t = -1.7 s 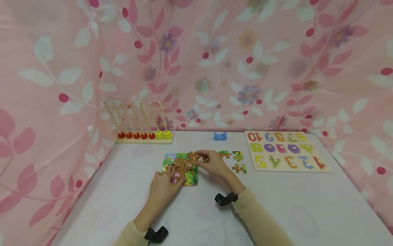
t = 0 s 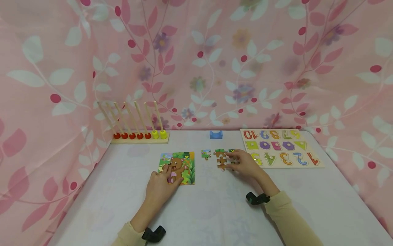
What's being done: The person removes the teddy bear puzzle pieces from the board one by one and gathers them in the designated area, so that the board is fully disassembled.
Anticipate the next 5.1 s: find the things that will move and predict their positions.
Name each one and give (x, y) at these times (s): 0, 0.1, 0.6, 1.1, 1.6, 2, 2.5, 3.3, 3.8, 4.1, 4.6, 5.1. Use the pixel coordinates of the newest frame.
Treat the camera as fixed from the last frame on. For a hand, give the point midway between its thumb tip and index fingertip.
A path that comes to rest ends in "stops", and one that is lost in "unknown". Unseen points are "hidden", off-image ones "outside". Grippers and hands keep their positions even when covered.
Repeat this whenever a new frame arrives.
left hand: (175, 174) (175, 174) (175, 174) (175, 174) (175, 174) (175, 174) (174, 172) (166, 181) stops
right hand: (225, 161) (224, 160) (224, 151) (222, 153) (222, 150) (202, 151) (170, 164) stops

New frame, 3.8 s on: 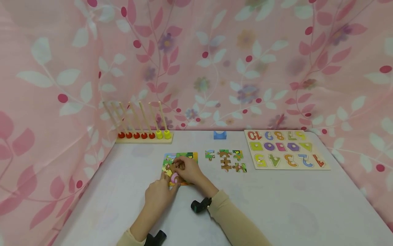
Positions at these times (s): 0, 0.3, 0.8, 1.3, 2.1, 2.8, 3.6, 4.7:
bear arm puzzle piece: (170, 166) (169, 166) (169, 166) (169, 166) (169, 166) (172, 164) (204, 157) (211, 164)
right hand: (172, 167) (172, 166) (172, 165) (172, 165) (172, 166) (174, 162) (205, 156) (214, 160)

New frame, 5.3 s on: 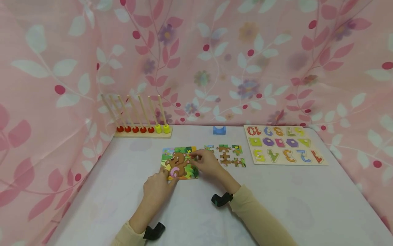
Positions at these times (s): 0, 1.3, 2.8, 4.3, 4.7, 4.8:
green leafy corner puzzle piece: (192, 173) (188, 175) (188, 176) (188, 175) (197, 172) (207, 173)
left hand: (170, 177) (180, 176) (178, 180) stops
right hand: (188, 159) (184, 172) (184, 178) (186, 177) (199, 175) (207, 176)

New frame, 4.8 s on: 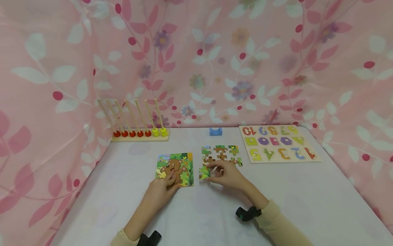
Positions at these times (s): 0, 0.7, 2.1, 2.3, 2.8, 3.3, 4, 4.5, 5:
green leafy corner puzzle piece: (205, 173) (239, 174) stops
left hand: (177, 182) (177, 182) (177, 182) (177, 182) (177, 182) (176, 181) (169, 179) stops
right hand: (205, 176) (240, 177) (242, 172) (236, 172) (199, 168) (177, 167) (173, 178) stops

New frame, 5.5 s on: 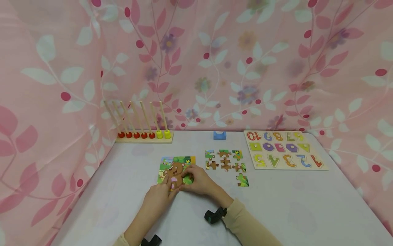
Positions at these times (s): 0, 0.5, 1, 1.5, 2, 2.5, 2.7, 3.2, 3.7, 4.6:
pink and brown bear belly puzzle piece: (176, 182) (176, 181) (176, 181) (175, 182) (176, 182) (182, 178) (189, 177) (221, 171) (226, 176) (227, 180)
right hand: (178, 184) (178, 183) (178, 182) (175, 183) (175, 184) (182, 180) (190, 177) (222, 173) (228, 178) (220, 174)

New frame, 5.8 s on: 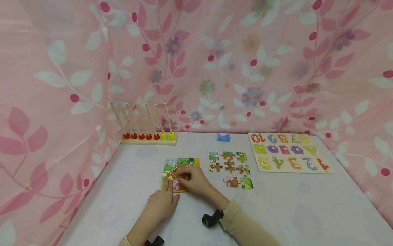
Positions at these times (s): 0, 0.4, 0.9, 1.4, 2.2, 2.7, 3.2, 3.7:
left hand: (173, 189) (173, 188) (164, 182) stops

